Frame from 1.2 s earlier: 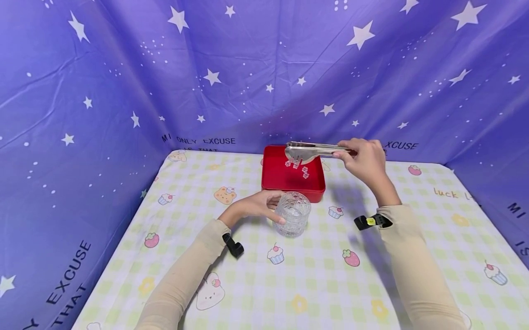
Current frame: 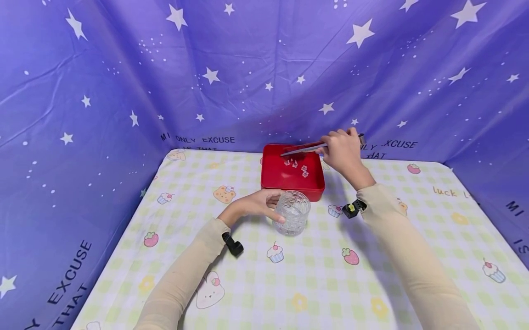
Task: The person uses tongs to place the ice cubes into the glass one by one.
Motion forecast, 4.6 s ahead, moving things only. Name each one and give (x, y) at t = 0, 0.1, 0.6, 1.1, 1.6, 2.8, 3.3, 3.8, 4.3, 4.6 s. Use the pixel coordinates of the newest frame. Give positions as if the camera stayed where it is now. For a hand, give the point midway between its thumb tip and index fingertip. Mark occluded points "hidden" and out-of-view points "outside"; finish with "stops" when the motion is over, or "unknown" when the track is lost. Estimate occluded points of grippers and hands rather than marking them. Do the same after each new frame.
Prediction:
small clear ice cube: (287, 162) (287, 162) (287, 162) (287, 162) (287, 162) (284, 166) (283, 163) (283, 159) (283, 154) (282, 150)

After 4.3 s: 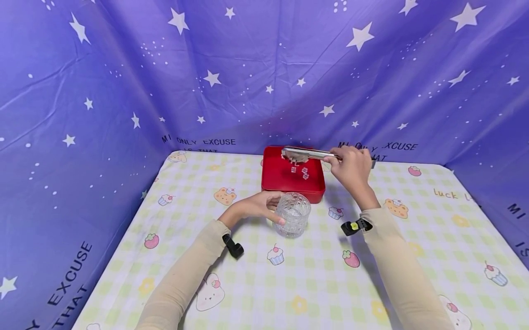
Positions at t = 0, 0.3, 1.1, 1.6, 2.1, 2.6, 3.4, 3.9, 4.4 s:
metal tongs: (312, 154) (312, 152) (318, 156) (321, 166) (323, 172) (322, 174) (319, 158) (318, 151) (317, 149)
small clear ice cube: (283, 156) (282, 151) (285, 156) (289, 172) (292, 182) hidden hidden hidden hidden
right hand: (336, 153) (335, 153) (343, 158) (347, 165) (349, 169) (347, 171) (343, 162) (341, 153) (337, 150)

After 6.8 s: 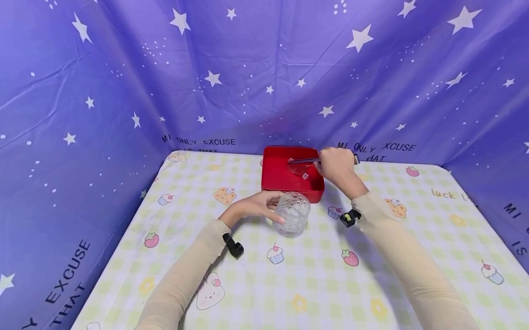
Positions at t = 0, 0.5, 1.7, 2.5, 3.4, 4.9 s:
metal tongs: (312, 160) (313, 160) (315, 162) (316, 169) (320, 175) (318, 185)
small clear ice cube: (293, 171) (291, 168) (289, 162) (288, 169) (291, 181) (290, 194)
right hand: (329, 163) (330, 165) (336, 165) (339, 173) (343, 177) (341, 186)

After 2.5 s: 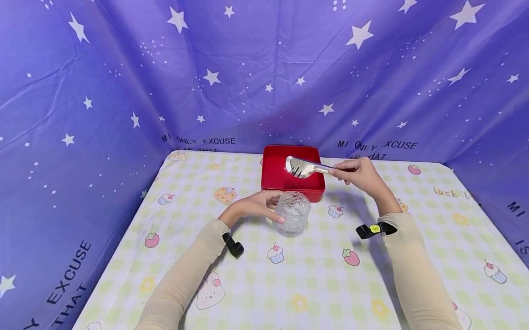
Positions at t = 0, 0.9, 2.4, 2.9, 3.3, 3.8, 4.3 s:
metal tongs: (317, 168) (320, 174) (319, 184) (318, 183) (319, 182) (323, 164) (328, 149)
small clear ice cube: (288, 169) (291, 180) (290, 193) hidden hidden hidden hidden
right hand: (340, 172) (343, 176) (342, 185) (341, 185) (342, 183) (347, 169) (350, 156)

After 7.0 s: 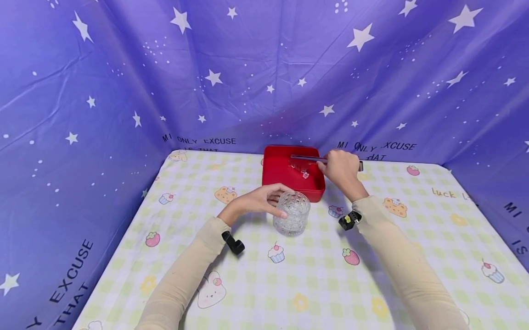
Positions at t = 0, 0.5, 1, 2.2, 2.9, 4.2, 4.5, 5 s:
metal tongs: (316, 159) (316, 159) (317, 160) (322, 161) (321, 169) (319, 177) (319, 177) (320, 165)
small clear ice cube: (295, 167) (293, 166) (289, 161) (292, 160) (291, 173) (291, 186) hidden hidden
right hand: (331, 164) (330, 164) (332, 162) (346, 167) (345, 173) (344, 179) (343, 179) (344, 170)

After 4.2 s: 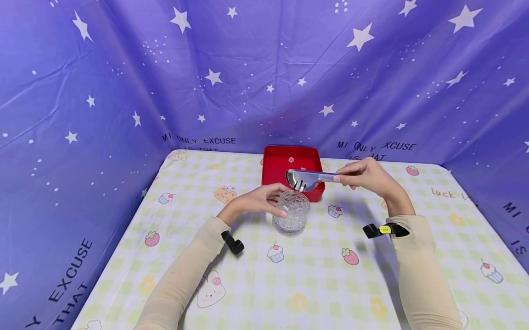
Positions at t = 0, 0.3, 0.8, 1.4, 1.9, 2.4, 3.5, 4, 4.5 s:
metal tongs: (319, 177) (319, 177) (319, 165) (320, 155) (319, 152) (315, 153) (312, 154) stops
right hand: (343, 178) (343, 179) (343, 170) (342, 160) (340, 155) (332, 157) (328, 160) stops

